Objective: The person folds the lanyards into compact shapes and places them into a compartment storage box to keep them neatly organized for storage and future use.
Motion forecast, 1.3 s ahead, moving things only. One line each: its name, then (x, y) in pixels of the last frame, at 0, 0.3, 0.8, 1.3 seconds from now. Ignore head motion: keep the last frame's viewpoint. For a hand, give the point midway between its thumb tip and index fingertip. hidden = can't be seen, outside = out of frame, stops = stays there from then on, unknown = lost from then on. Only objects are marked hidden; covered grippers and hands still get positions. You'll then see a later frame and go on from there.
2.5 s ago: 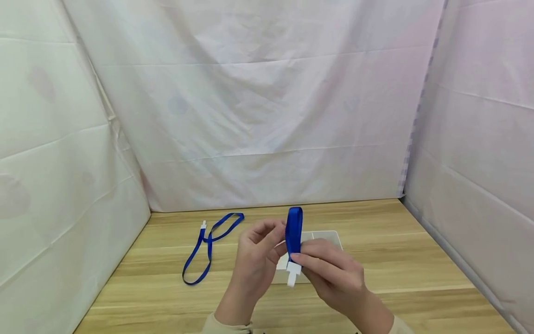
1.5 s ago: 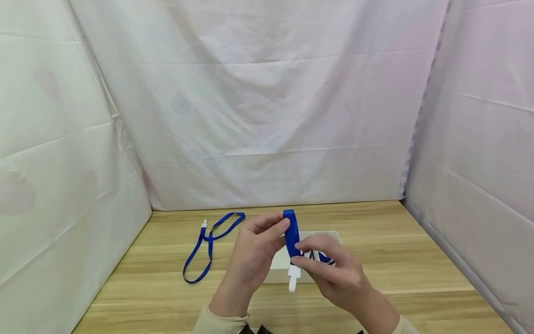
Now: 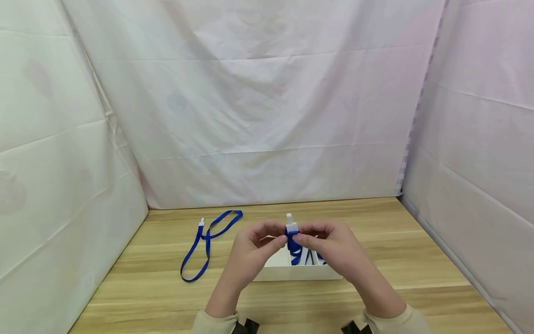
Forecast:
blue lanyard with white clip: (293, 238) (286, 231) (282, 240) (274, 256)
left hand: (288, 236) (275, 235) (255, 243) (247, 244)
right hand: (293, 236) (285, 231) (287, 239) (275, 251)

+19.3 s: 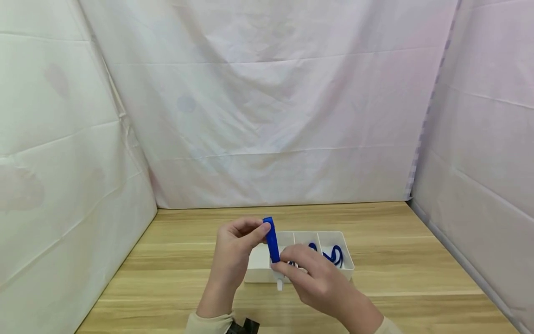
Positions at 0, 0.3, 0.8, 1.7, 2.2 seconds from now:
blue lanyard with white clip: (273, 244) (279, 248) (288, 254) (288, 254) (260, 240)
left hand: (268, 228) (275, 235) (285, 247) (289, 248) (261, 236)
right hand: (278, 270) (280, 263) (287, 249) (289, 253) (304, 245)

